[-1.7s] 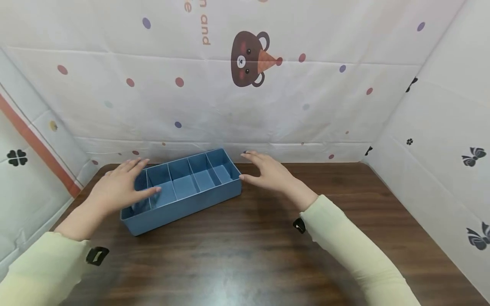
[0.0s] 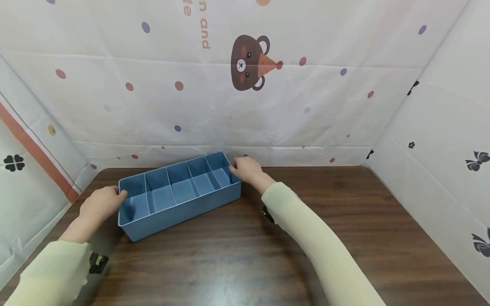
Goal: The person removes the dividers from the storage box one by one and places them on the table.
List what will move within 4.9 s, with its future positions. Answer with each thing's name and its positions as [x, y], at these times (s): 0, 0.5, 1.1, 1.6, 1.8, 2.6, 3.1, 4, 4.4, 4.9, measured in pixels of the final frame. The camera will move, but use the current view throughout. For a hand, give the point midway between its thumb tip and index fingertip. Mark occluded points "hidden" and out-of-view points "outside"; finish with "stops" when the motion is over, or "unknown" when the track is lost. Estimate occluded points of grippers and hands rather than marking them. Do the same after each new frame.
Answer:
blue storage box: [181, 195] [181, 195] [184, 194] [188, 193] [190, 192] [196, 191] [199, 190] [207, 189] [211, 188] [217, 188]
left hand: [116, 194] [117, 198] [122, 196] [127, 193] [130, 193] [138, 190] [143, 190] [153, 184] [158, 182] [165, 180]
right hand: [234, 170] [234, 171] [238, 173] [241, 174] [243, 174] [248, 174] [252, 176] [259, 174] [264, 178] [269, 177]

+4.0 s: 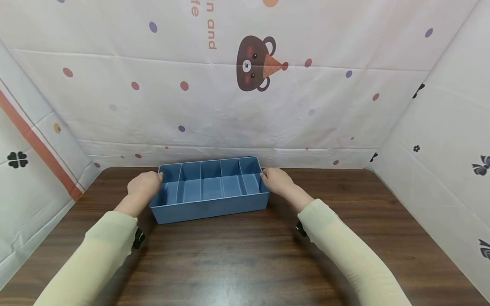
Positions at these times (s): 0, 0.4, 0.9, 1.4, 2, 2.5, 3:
blue storage box: [210, 190] [214, 189] [220, 188] [225, 188] [232, 189] [238, 189] [243, 188]
left hand: [156, 184] [161, 182] [168, 179] [174, 176] [182, 175] [188, 175] [192, 178]
right hand: [263, 175] [268, 179] [273, 179] [278, 181] [289, 185] [294, 185] [297, 184]

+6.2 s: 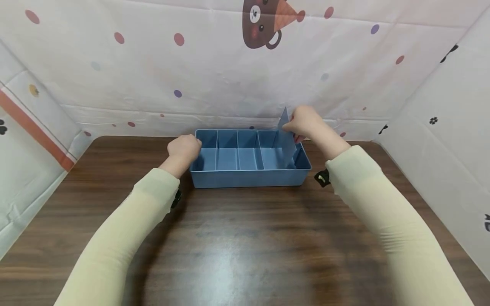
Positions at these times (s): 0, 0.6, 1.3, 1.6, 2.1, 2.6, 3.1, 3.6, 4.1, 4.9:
blue plastic divider: [286, 138] [264, 179] [228, 211] [214, 220] [204, 217] stops
right hand: [293, 129] [276, 173] [238, 205] [225, 214] [215, 211] [217, 216] [216, 217] [218, 218] [217, 205] [260, 142]

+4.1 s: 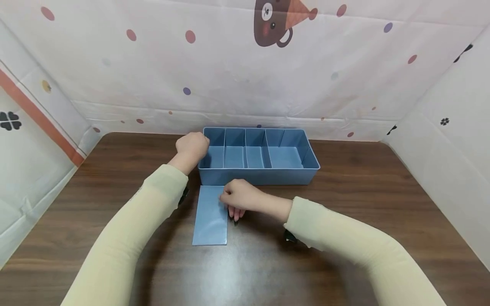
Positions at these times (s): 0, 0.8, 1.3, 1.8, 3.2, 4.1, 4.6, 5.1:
blue plastic divider: [267, 150] [267, 150] [267, 150] [269, 151] [270, 148] [268, 143] stops
right hand: [225, 203] [268, 140] [270, 144] [267, 153] [270, 148] [272, 138] [271, 139] [273, 132]

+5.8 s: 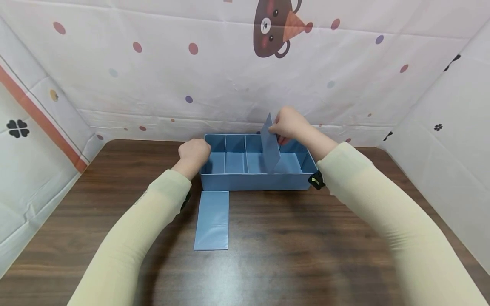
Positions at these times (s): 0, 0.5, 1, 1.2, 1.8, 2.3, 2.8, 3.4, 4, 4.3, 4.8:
blue plastic divider: [270, 143] [262, 175] [264, 204] [262, 211] [253, 218] [248, 219] [245, 218] stops
right hand: [277, 135] [272, 167] [277, 198] [275, 206] [260, 213] [257, 214] [258, 216] [255, 218] [255, 209] [257, 169] [251, 149]

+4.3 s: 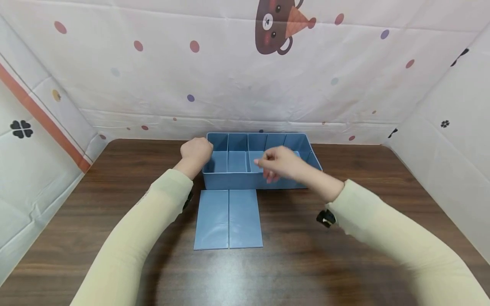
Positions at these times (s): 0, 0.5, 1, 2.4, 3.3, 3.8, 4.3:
blue plastic divider: [248, 154] [248, 154] [249, 154] [250, 152] [249, 146] [251, 143] [256, 139]
right hand: [259, 168] [254, 147] [248, 157] [250, 146] [249, 141] [250, 136] [257, 130]

